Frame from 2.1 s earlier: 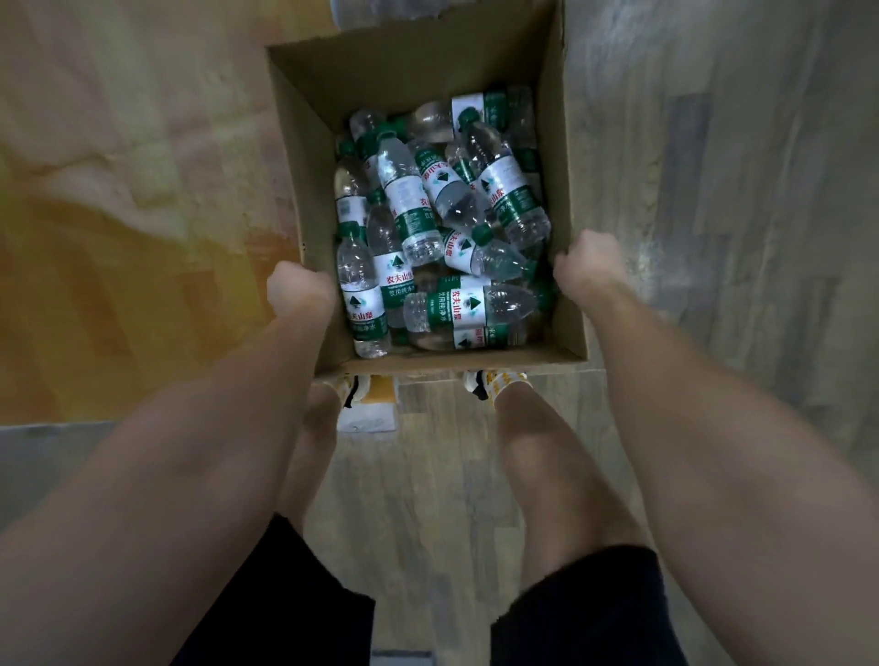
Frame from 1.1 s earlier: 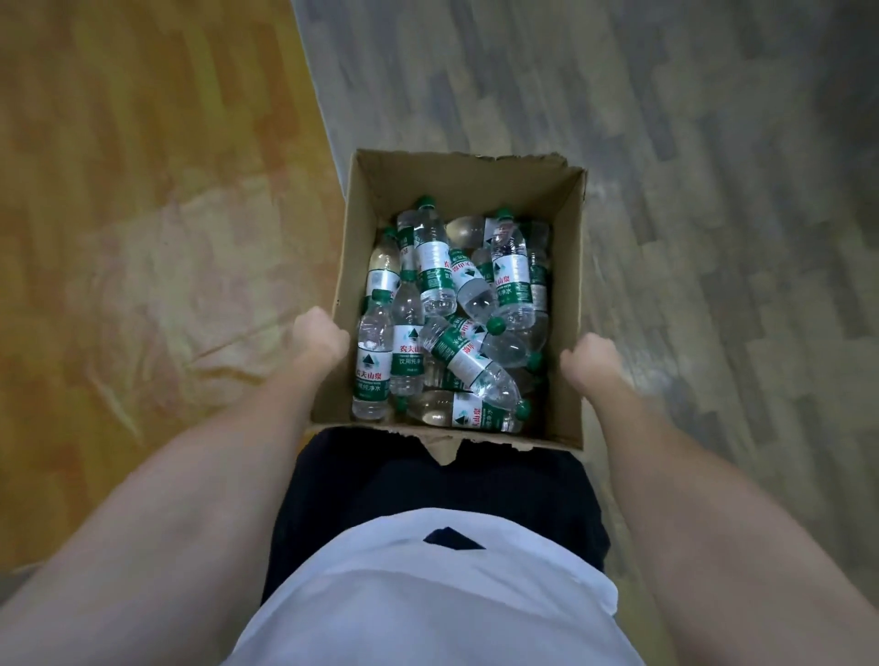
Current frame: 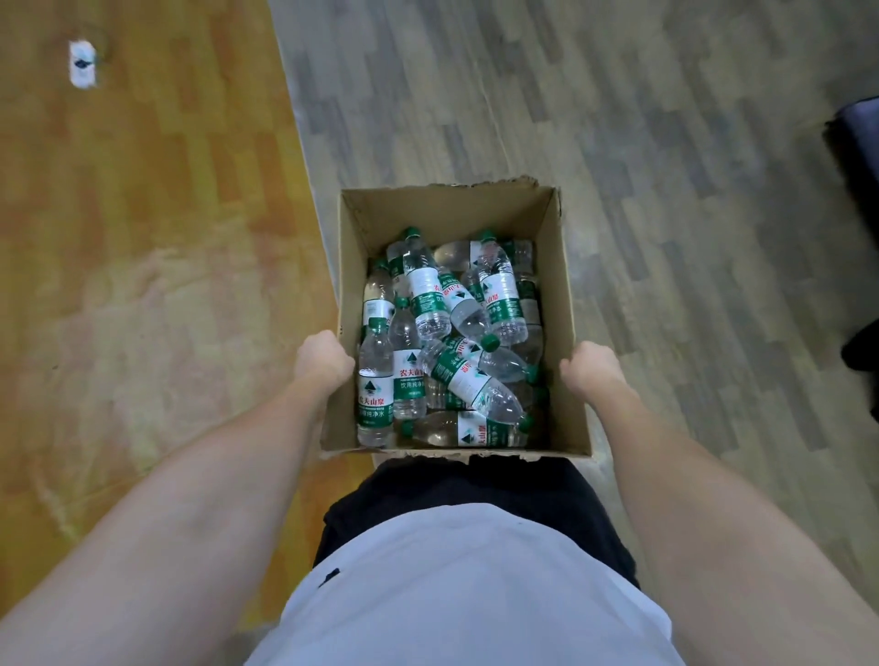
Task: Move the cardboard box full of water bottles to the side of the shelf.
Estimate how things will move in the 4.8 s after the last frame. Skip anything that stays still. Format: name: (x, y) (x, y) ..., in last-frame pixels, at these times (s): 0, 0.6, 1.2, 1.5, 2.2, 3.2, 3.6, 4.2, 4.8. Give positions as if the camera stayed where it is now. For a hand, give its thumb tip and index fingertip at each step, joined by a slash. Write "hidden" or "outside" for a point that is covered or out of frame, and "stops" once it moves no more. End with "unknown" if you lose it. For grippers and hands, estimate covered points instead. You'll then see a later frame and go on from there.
open cardboard box: (453, 320) (491, 182) (463, 63) (462, 13) outside outside outside outside outside
left hand: (338, 359)/(333, 359) (383, 203)/(376, 205) (364, 79)/(351, 86) (361, 26)/(350, 33) outside outside outside outside outside
right hand: (568, 361)/(577, 367) (593, 225)/(601, 234) (564, 97)/(574, 112) (562, 44)/(572, 62) outside outside outside outside outside

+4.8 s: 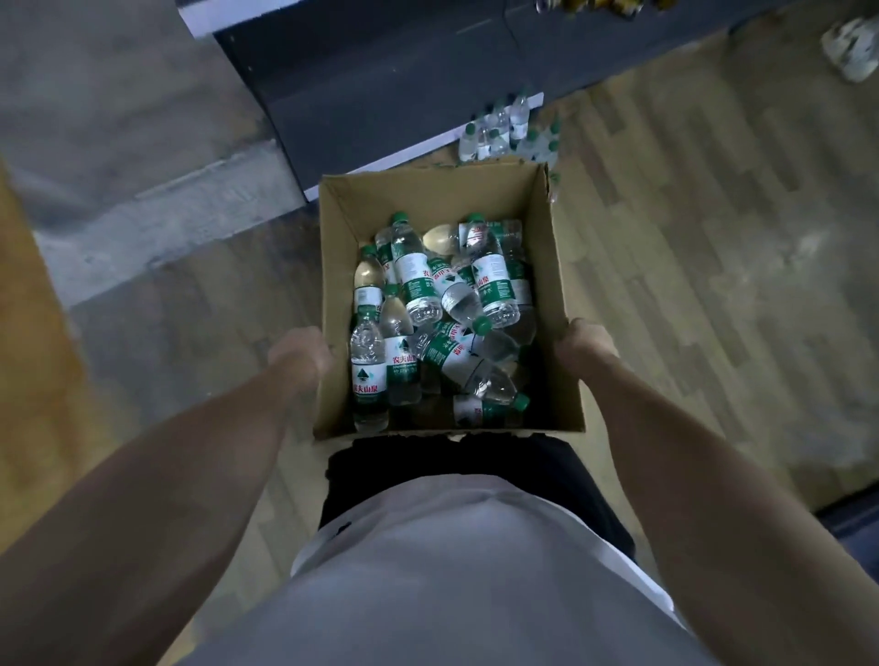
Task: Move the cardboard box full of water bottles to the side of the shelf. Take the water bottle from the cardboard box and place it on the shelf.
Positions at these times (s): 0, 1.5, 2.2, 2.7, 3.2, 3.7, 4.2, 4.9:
open cardboard box: (442, 302) (427, 252) (417, 239) stops
green-capped water bottle: (467, 368) (467, 368) (467, 368) (467, 368) (467, 368) (467, 368) (467, 368) (447, 263)
left hand: (331, 349)/(312, 351) (363, 267)/(359, 277) (370, 267)/(366, 275) unknown
right hand: (562, 340)/(569, 341) (506, 212)/(510, 211) (474, 221)/(485, 223) unknown

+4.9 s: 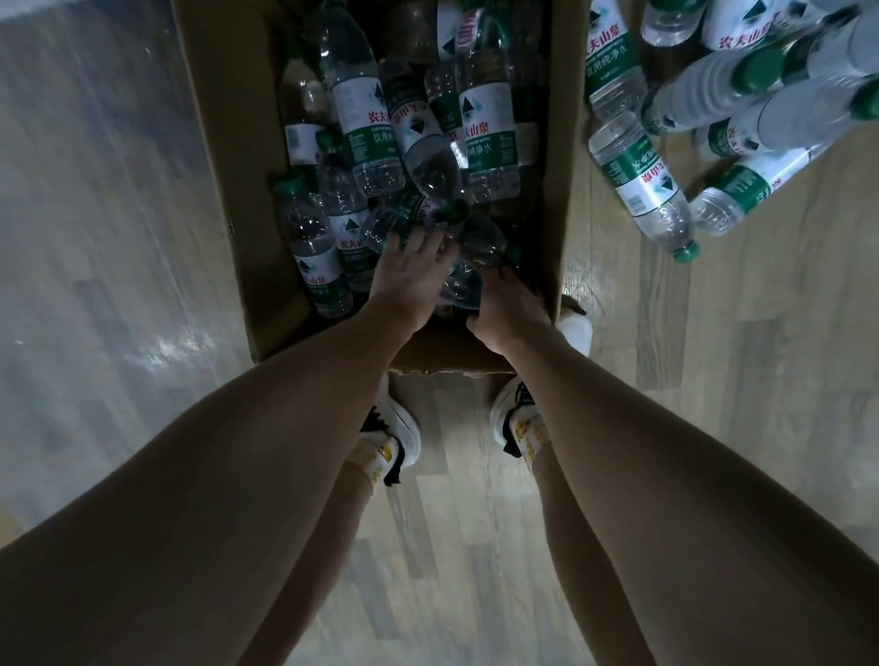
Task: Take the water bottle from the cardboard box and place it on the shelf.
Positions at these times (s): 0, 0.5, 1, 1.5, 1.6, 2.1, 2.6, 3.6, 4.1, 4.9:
green-capped water bottle: (453, 279) (433, 285) hidden hidden hidden hidden hidden hidden hidden hidden
left hand: (430, 286)/(446, 236) (378, 295)/(395, 244) unknown
right hand: (471, 315)/(484, 270) (420, 321)/(464, 272) unknown

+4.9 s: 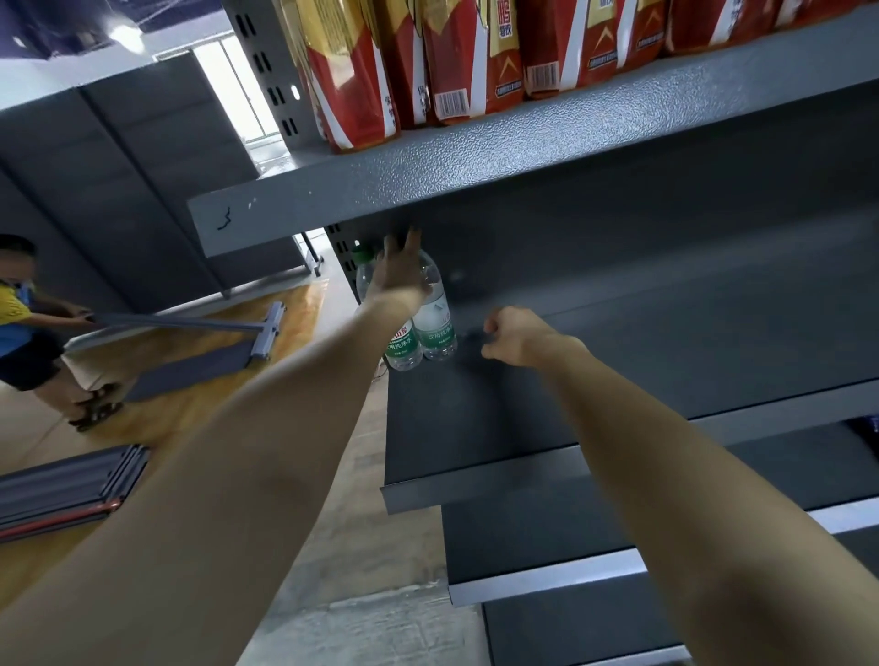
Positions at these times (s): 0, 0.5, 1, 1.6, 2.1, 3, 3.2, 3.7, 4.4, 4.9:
green-capped water bottle: outside outside outside outside outside outside outside outside (697, 512) (724, 394)
left hand: (425, 290)/(418, 231) (459, 330)/(453, 318) (643, 571)/(625, 566) outside outside outside outside outside (630, 561)/(626, 538) (760, 453)/(696, 388)
right hand: (487, 348)/(489, 331) (541, 385)/(544, 367) (715, 611)/(715, 586) outside outside outside outside outside (746, 504)/(787, 481) (769, 361)/(732, 335)

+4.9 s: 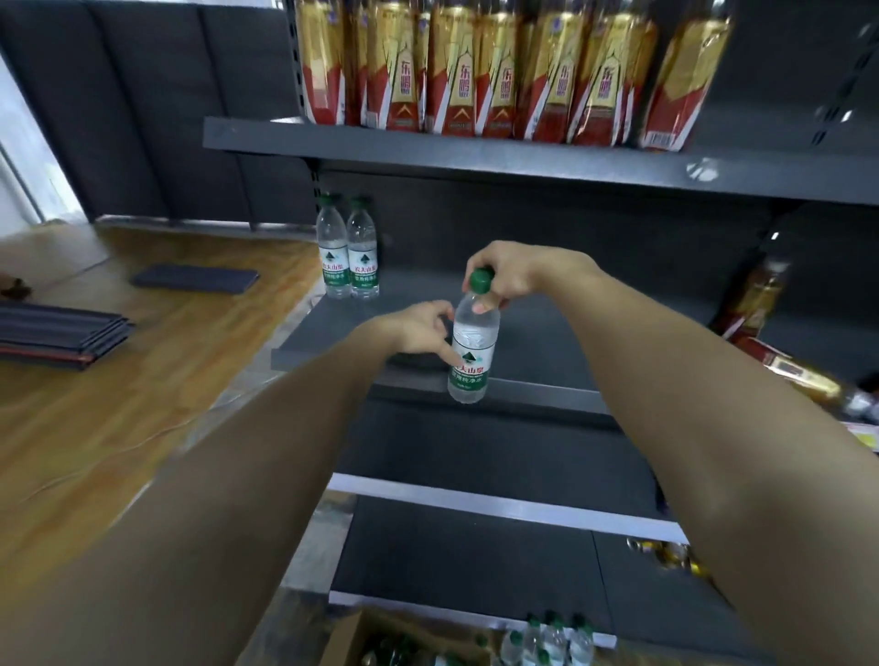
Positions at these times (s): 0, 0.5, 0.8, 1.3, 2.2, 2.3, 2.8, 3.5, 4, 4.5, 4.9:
green-capped water bottle: (474, 341) (456, 315) (436, 288) (434, 293) (396, 259) (394, 257) (394, 252) stops
left hand: (461, 365)/(457, 329) (472, 312)/(461, 286) (449, 289)/(441, 257) (453, 294)/(434, 241) (403, 256)/(391, 213) (402, 255)/(388, 212) (396, 248)/(382, 195) (355, 325)/(345, 318) (368, 470)/(363, 462) (375, 635)/(373, 630) outside
right hand: (476, 311)/(469, 295) (474, 291)/(471, 268) (475, 312)/(474, 288) (476, 316)/(473, 295) (442, 268)/(439, 254) (440, 271)/(437, 258) (442, 277)/(440, 264) (426, 329)/(422, 311) (408, 484)/(407, 463) (427, 642)/(427, 628) outside

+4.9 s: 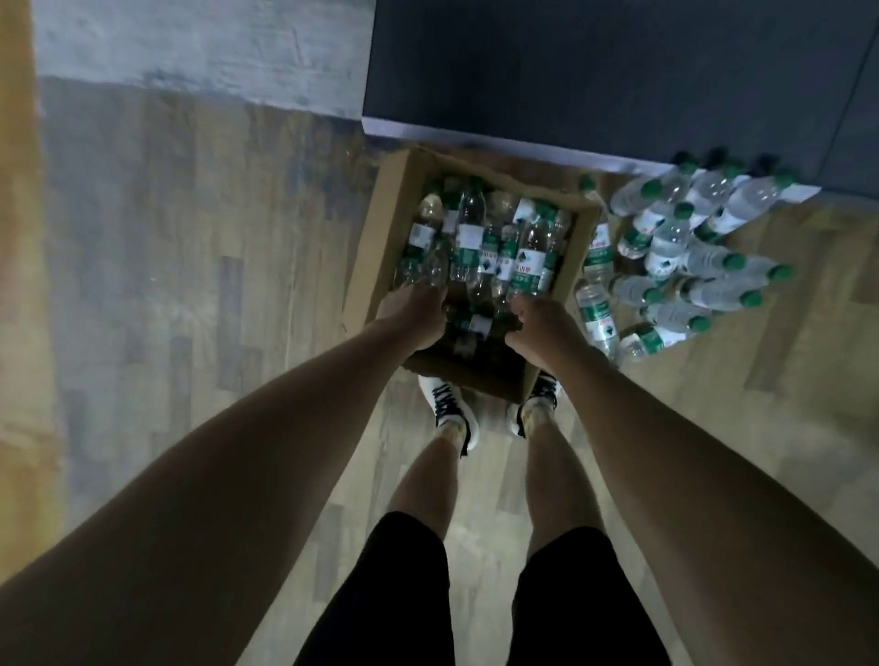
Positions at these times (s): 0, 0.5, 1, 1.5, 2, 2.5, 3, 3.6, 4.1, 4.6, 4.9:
green-capped water bottle: (478, 324) (478, 324) (476, 324) (478, 332) (488, 299) hidden hidden hidden hidden hidden hidden
left hand: (437, 307)/(441, 291) (454, 334)/(457, 323) (456, 322)/(460, 311) (450, 320)/(453, 311) (434, 282)/(441, 270) unknown
right hand: (507, 332)/(515, 308) (493, 347)/(499, 329) (489, 338)/(494, 314) (482, 357)/(503, 335) (496, 336)/(517, 276) unknown

